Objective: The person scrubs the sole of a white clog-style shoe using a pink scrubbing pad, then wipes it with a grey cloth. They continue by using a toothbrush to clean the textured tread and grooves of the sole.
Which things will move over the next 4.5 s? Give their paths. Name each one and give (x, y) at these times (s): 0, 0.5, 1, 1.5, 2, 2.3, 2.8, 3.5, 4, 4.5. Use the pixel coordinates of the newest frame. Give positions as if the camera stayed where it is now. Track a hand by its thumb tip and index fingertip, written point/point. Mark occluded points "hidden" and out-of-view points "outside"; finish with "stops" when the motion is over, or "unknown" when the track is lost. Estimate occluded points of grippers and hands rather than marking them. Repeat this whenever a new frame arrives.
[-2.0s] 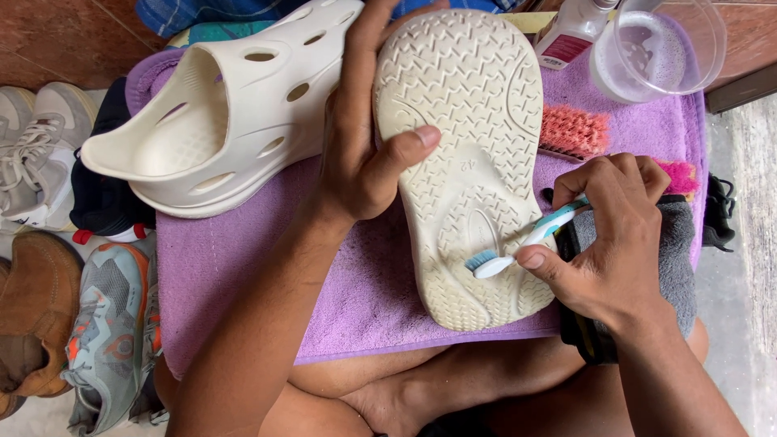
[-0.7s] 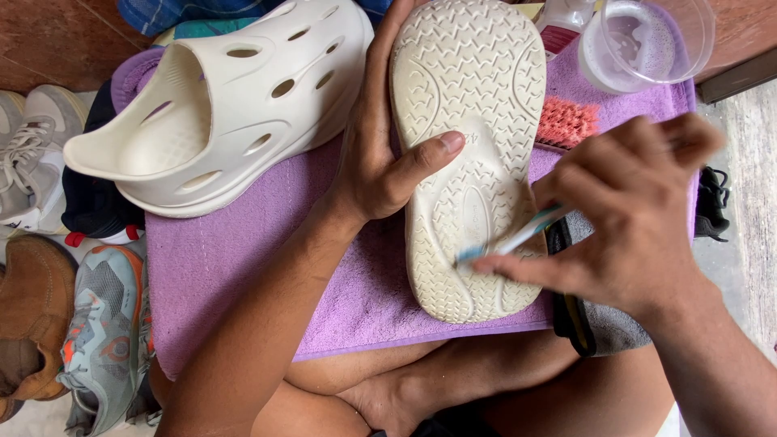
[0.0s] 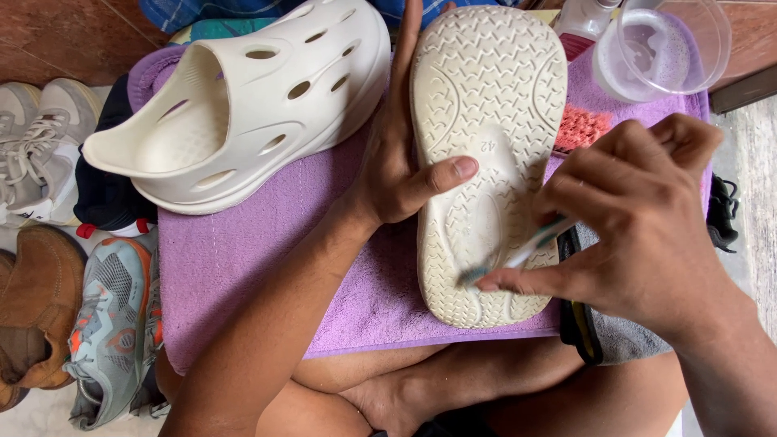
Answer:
white and teal toothbrush: (552, 228) (554, 222) (574, 177) (537, 220) (511, 228) (526, 239) (525, 227) (534, 240) (560, 258) (580, 262)
left hand: (468, 164)/(411, 3) (469, 158)/(421, 7) (467, 157)/(423, 14) (470, 154)/(426, 15) (470, 155)/(425, 16) (476, 153)/(426, 16) (476, 150)/(429, 18) (471, 150)/(423, 18) stops
right hand: (469, 276)/(564, 220) (466, 274)/(551, 206) (460, 241)/(561, 178) (454, 270)/(531, 210) (425, 265)/(511, 213) (428, 261)/(523, 230) (424, 257)/(520, 224) (436, 283)/(531, 246) (484, 294)/(564, 251) (510, 308)/(572, 257)

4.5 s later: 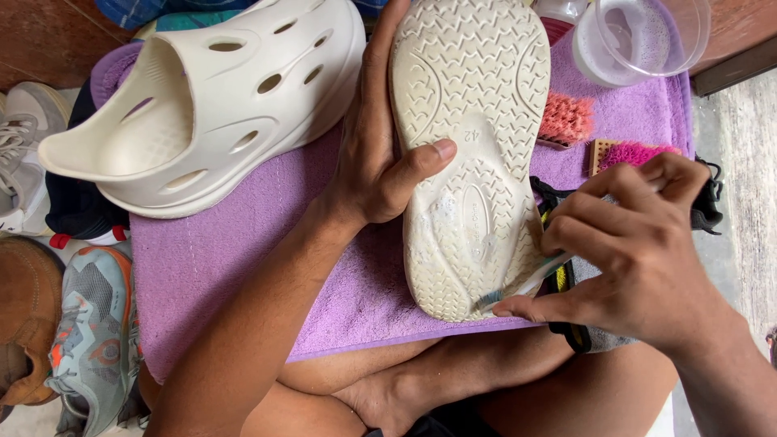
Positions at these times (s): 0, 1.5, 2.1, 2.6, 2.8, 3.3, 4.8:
white and teal toothbrush: (565, 255) (561, 189) (566, 191) (584, 188) (607, 173) (571, 229) (609, 148)
left hand: (443, 147)/(392, 7) (447, 148)/(399, 1) (445, 149)/(400, 3) (443, 150)/(398, 2) (443, 149)/(396, 6) (439, 149)/(393, 4) (444, 153)/(455, 38)
right hand: (496, 304)/(556, 250) (488, 252)/(558, 190) (495, 258)/(565, 194) (517, 244)/(587, 193) (525, 237)/(588, 182) (510, 285)/(569, 224) (527, 179)/(606, 149)

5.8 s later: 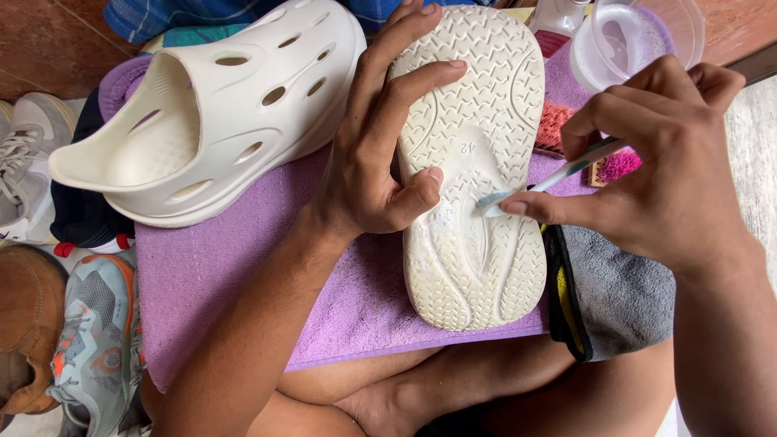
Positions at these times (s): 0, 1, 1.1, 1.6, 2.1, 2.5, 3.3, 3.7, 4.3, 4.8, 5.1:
white and teal toothbrush: (585, 159) (705, 66) (696, 75) (701, 80) (646, 128) (588, 261) (590, 282) (601, 281) (597, 288) (630, 254) (627, 214)
left hand: (435, 180)/(458, 67) (435, 176)/(462, 93) (435, 176)/(461, 89) (442, 177)/(457, 76) (435, 175)/(443, 71) (429, 173)/(438, 68) (442, 170)/(445, 76) (442, 172)/(448, 75) stops
right hand: (514, 205)/(576, 154) (722, 64)/(713, 56) (698, 69)/(685, 57) (710, 91)/(703, 72) (645, 154)/(653, 119) (597, 262)/(562, 247) (506, 321)/(571, 285) (509, 328)/(564, 287) (515, 333)/(570, 297) (543, 288)/(610, 262) (542, 252)/(613, 223)

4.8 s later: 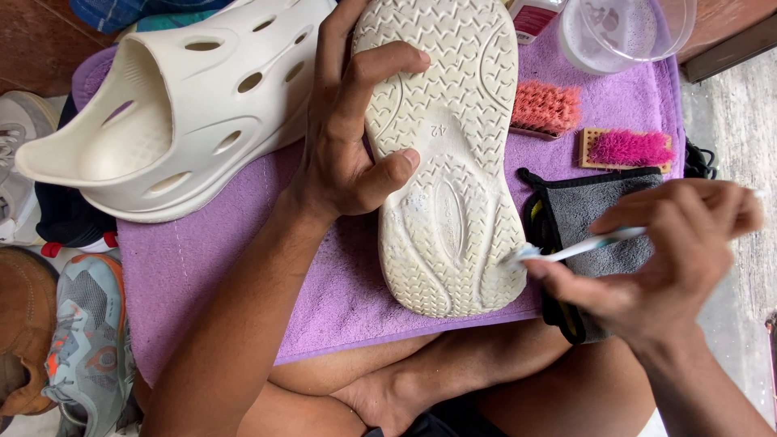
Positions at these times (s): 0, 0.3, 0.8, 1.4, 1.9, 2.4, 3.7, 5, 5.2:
white and teal toothbrush: (613, 237) (609, 197) (569, 216) (568, 201) (572, 150) (533, 183) (552, 137) (579, 145) (580, 147)
right hand: (527, 274)/(595, 246) (524, 238)/(596, 206) (515, 279)/(555, 224) (493, 261)/(556, 195) (476, 215)/(586, 146) (450, 255)/(540, 168) (446, 191)/(564, 129) (504, 211)/(586, 148) (510, 218)/(587, 151)

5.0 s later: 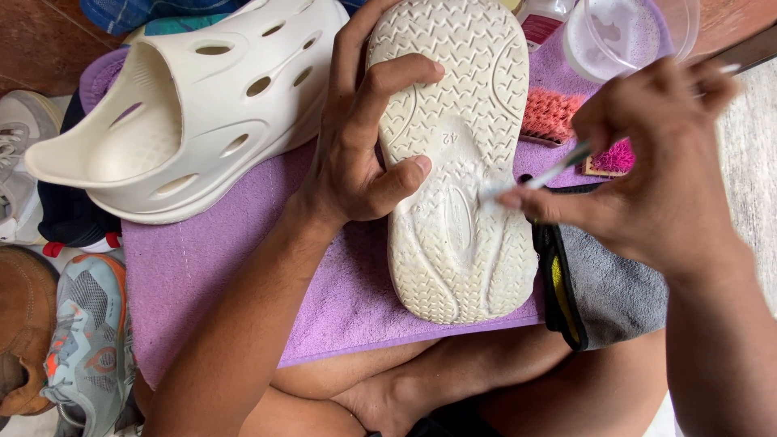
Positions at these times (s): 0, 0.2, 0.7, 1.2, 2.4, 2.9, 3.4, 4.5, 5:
white clog shoe: (456, 158) (456, 156) (455, 158) (464, 154) (473, 151) (466, 150) (459, 144) (471, 135) (475, 132)
white and teal toothbrush: (586, 149) (588, 151) (558, 242) (521, 264) (505, 210) (595, 185) (619, 196) (571, 205) (586, 223)
left hand: (422, 164)/(433, 67) (421, 163)/(435, 69) (422, 162)/(426, 63) (440, 153)/(442, 58) (441, 171)/(463, 66) (435, 155)/(448, 58) (422, 145)/(424, 43) (438, 135)/(385, 0) (449, 122)/(400, 8)
right hand: (512, 214)/(593, 152) (517, 221)/(595, 156) (471, 285)/(550, 247) (434, 301)/(499, 261) (403, 276)/(462, 237) (516, 219)/(577, 185) (648, 211)/(594, 165) (581, 206)/(566, 188) (589, 214)/(535, 199)

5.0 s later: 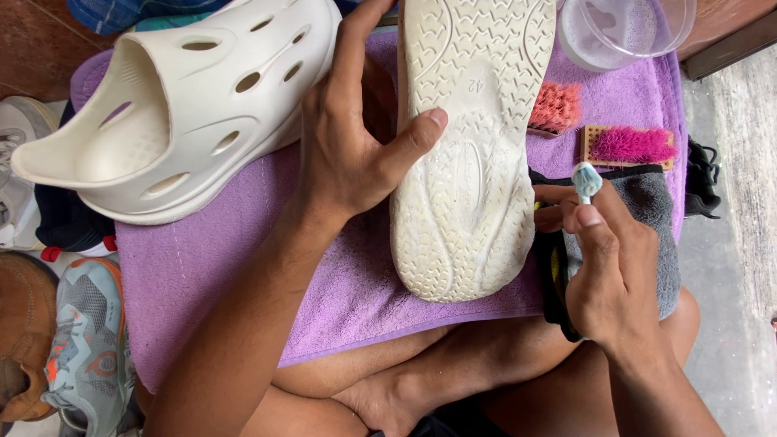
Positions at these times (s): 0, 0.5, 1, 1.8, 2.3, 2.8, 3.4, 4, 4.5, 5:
white clog shoe: (470, 125) (480, 123) (474, 134) (478, 145) (479, 141) stops
white and teal toothbrush: (586, 216) (573, 204) (552, 180) (558, 216) (540, 204) (549, 191) (511, 224) (549, 186) (555, 162) (526, 190)
left hand: (441, 115)/outside (458, 117)/outside (469, 132)/(428, 33) (483, 153)/(484, 93) (482, 156)/(479, 93) (485, 154)/(484, 91) (484, 155)/(487, 92) (480, 149)/(486, 93) (465, 135)/(484, 94) (460, 132)/(483, 94)
right hand: (588, 206)/(534, 192) (560, 203)/(533, 198) (545, 180)/(535, 197) (527, 220)/(515, 197) (463, 249)/(520, 206) (453, 251)/(522, 203) (411, 285)/(478, 237) (445, 241)/(517, 203) (469, 227)/(527, 181) (468, 227)/(508, 190)

